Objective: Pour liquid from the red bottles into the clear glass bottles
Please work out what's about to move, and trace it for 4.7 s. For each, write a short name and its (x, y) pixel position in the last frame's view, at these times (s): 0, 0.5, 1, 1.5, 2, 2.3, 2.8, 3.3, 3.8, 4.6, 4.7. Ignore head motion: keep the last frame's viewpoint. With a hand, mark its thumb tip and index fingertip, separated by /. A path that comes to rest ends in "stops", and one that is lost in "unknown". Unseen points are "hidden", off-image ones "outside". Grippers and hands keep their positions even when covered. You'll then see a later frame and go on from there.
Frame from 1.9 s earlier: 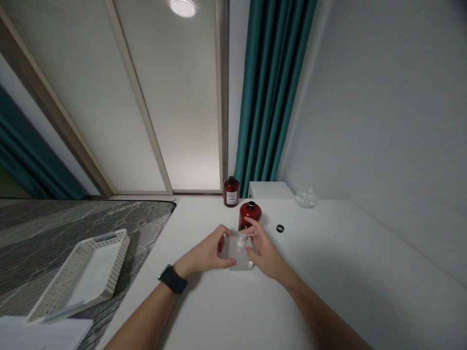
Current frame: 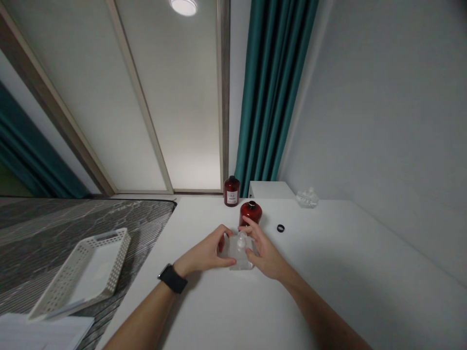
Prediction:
left hand: (235, 263)/(232, 240) (235, 262)/(233, 240) (236, 263)/(233, 241) (236, 262)/(233, 241) (236, 263)/(232, 241) (236, 263)/(232, 241) (237, 264)/(232, 241) (230, 261)/(229, 239) (234, 268)/(233, 244) (249, 247)/(239, 235) (246, 244)/(239, 234)
right hand: (245, 251)/(242, 219) (243, 251)/(241, 221) (240, 249)/(240, 221) (241, 248)/(241, 220) (241, 249)/(240, 222) (241, 248)/(240, 223) (242, 249)/(242, 222) (248, 248)/(248, 223) (245, 267)/(244, 230) (243, 259)/(245, 234) (243, 259)/(246, 235)

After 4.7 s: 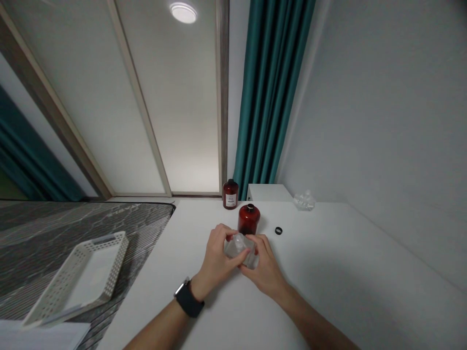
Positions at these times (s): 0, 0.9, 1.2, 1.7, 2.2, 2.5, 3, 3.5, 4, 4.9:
clear glass bottle: (240, 249) (241, 253) (241, 253) (264, 258) (303, 251) (314, 242) (314, 221) (313, 210) stops
left hand: (244, 247)/(238, 237) (236, 251)/(239, 232) (234, 265)/(237, 239) (254, 270)/(257, 243) (298, 262)/(299, 238) (312, 249)/(309, 234) (313, 228)/(310, 217) (312, 220)/(308, 205) (312, 221)/(305, 206) (310, 219)/(303, 206)
right hand: (241, 261)/(244, 237) (244, 267)/(243, 237) (244, 268)/(244, 235) (270, 272)/(265, 240) (310, 265)/(305, 240) (319, 254)/(315, 235) (318, 229)/(314, 217) (316, 220)/(314, 208) (317, 219)/(315, 201) (315, 217)/(312, 199)

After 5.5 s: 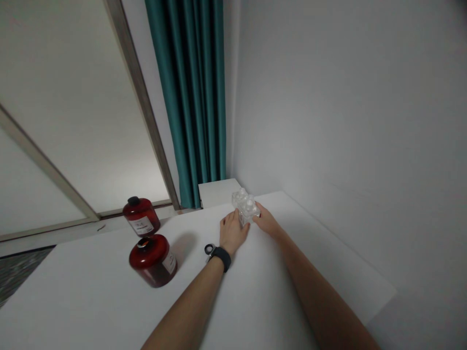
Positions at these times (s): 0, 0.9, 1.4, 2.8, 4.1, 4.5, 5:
red bottle with white label: (153, 261) (153, 261) (153, 261) (153, 261) (135, 285) (141, 299) (143, 302)
black bottle cap: (209, 249) (209, 249) (209, 249) hidden hidden (209, 250) (193, 258)
left hand: (247, 224)/(239, 210) (246, 224)/(236, 208) (242, 222)/(237, 206) (92, 321)/(109, 288) (113, 298)/(113, 268) (120, 318)/(116, 277) (123, 328)/(118, 283)
right hand: (254, 218)/(247, 202) (256, 216)/(257, 198) (262, 219)/(261, 200) (175, 262)/(155, 245) (183, 263)/(170, 260) (206, 251)/(202, 246) (188, 265)/(180, 263)

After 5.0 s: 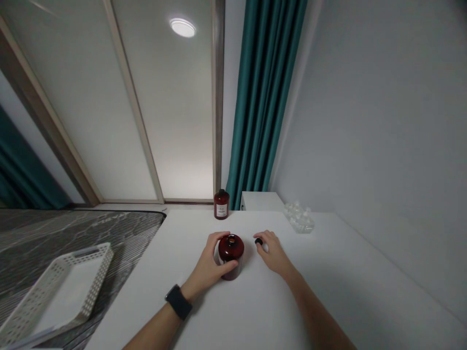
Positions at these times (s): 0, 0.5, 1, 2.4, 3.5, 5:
black bottle cap: (258, 241) (246, 241) (243, 235) (233, 243) stops
right hand: (258, 243)/(252, 240) (247, 241)/(248, 239) (247, 232)/(247, 239) (245, 251)/(234, 246) (247, 249)/(241, 237) (234, 249)/(236, 235)

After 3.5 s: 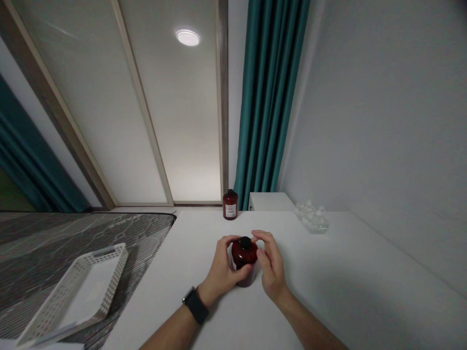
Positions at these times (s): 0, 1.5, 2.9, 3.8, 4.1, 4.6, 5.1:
red bottle with white label: (244, 260) (244, 259) (243, 260) (250, 265) (245, 259) (235, 251) (234, 252)
black bottle cap: (245, 242) (246, 243) (244, 241) (249, 243) (246, 240) (236, 233) (235, 233)
left hand: (246, 263)/(238, 239) (247, 264)/(239, 240) (246, 262)/(241, 240) (248, 261)/(247, 240) (245, 258)/(241, 236) (235, 247)/(234, 230) (237, 245)/(235, 230)
right hand: (260, 248)/(253, 236) (246, 248)/(247, 234) (249, 250)/(247, 244) (252, 244)/(253, 243) (256, 240)/(254, 236) (252, 242)/(244, 242) (253, 241)/(245, 241)

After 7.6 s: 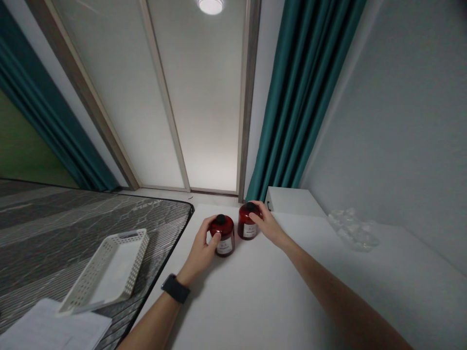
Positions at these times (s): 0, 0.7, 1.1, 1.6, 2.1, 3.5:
red bottle with white label: (223, 236) (223, 236) (223, 236) (220, 233) (209, 215) (202, 202)
red bottle with white label: (248, 222) (246, 235) (246, 234) (243, 230) (229, 216) (220, 203)
black bottle cap: (221, 219) (223, 219) (222, 218) (221, 217) (210, 200) (201, 189)
left hand: (219, 230)/(220, 218) (217, 230)/(219, 213) (209, 248)/(209, 224) (214, 252)/(214, 227) (206, 231)/(204, 218) (200, 217)/(198, 207)
right hand: (250, 213)/(249, 204) (249, 227)/(249, 214) (260, 246)/(256, 221) (247, 248)/(245, 224) (234, 232)/(230, 213) (221, 218)/(222, 200)

